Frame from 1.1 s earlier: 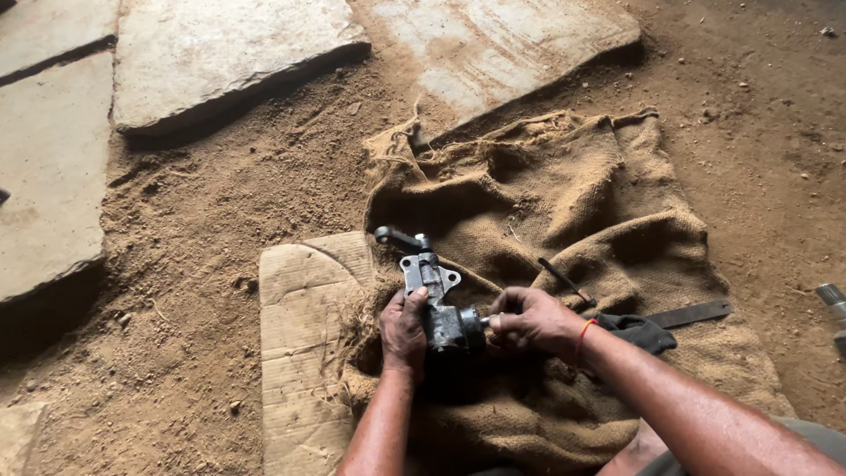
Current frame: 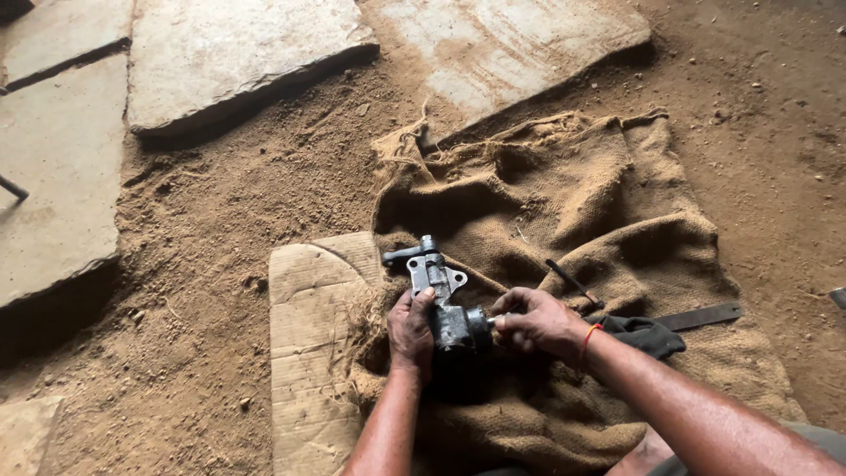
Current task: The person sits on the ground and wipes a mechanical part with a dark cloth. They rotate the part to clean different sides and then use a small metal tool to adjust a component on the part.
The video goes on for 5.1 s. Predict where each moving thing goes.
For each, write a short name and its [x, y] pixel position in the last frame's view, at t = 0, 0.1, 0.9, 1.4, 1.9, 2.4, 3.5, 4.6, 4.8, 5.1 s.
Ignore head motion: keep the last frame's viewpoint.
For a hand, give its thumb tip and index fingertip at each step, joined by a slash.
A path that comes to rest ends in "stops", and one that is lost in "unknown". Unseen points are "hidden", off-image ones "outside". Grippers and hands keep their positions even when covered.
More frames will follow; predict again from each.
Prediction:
left hand: [427, 287]/[438, 291] [427, 288]/[439, 292] [427, 289]/[439, 291] [426, 289]/[439, 296] [425, 289]/[438, 297] [425, 290]/[438, 300] [426, 290]/[438, 298] [427, 294]/[438, 295] [434, 294]/[438, 289] [442, 298]/[437, 289]
right hand: [495, 316]/[495, 318] [496, 308]/[502, 325] [492, 317]/[500, 325] [497, 311]/[505, 330] [496, 314]/[502, 328] [492, 316]/[498, 324] [490, 322]/[492, 321] [492, 314]/[494, 327] [489, 327]/[490, 324] [494, 334]/[493, 325]

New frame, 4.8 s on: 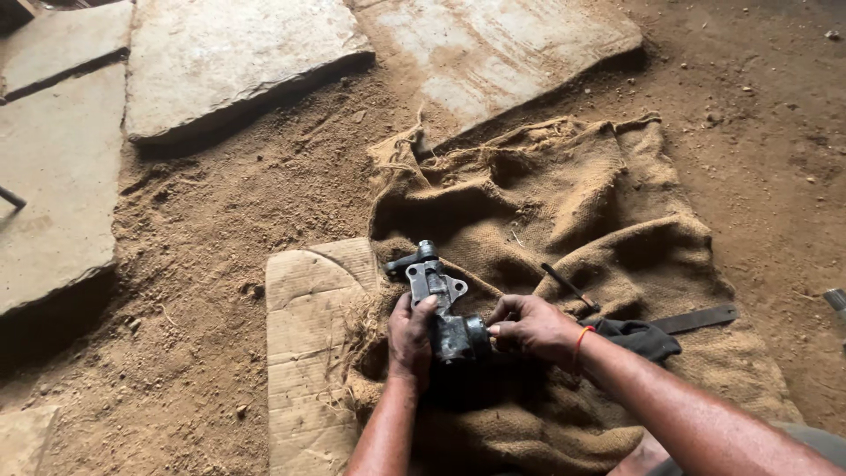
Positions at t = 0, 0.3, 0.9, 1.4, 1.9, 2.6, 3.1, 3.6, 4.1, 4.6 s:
left hand: [432, 295]/[436, 290] [440, 299]/[435, 290] [453, 300]/[438, 298] [448, 304]/[437, 292] [438, 292]/[434, 292] [440, 290]/[435, 292] [441, 289]/[436, 292] [437, 285]/[432, 292] stops
right hand: [487, 327]/[488, 325] [493, 335]/[491, 325] [488, 337]/[488, 328] [491, 324]/[493, 342] [494, 322]/[495, 333] [493, 325]/[500, 335] [495, 320]/[503, 341] [491, 315]/[496, 328] [490, 317]/[496, 330] [493, 328]/[490, 325]

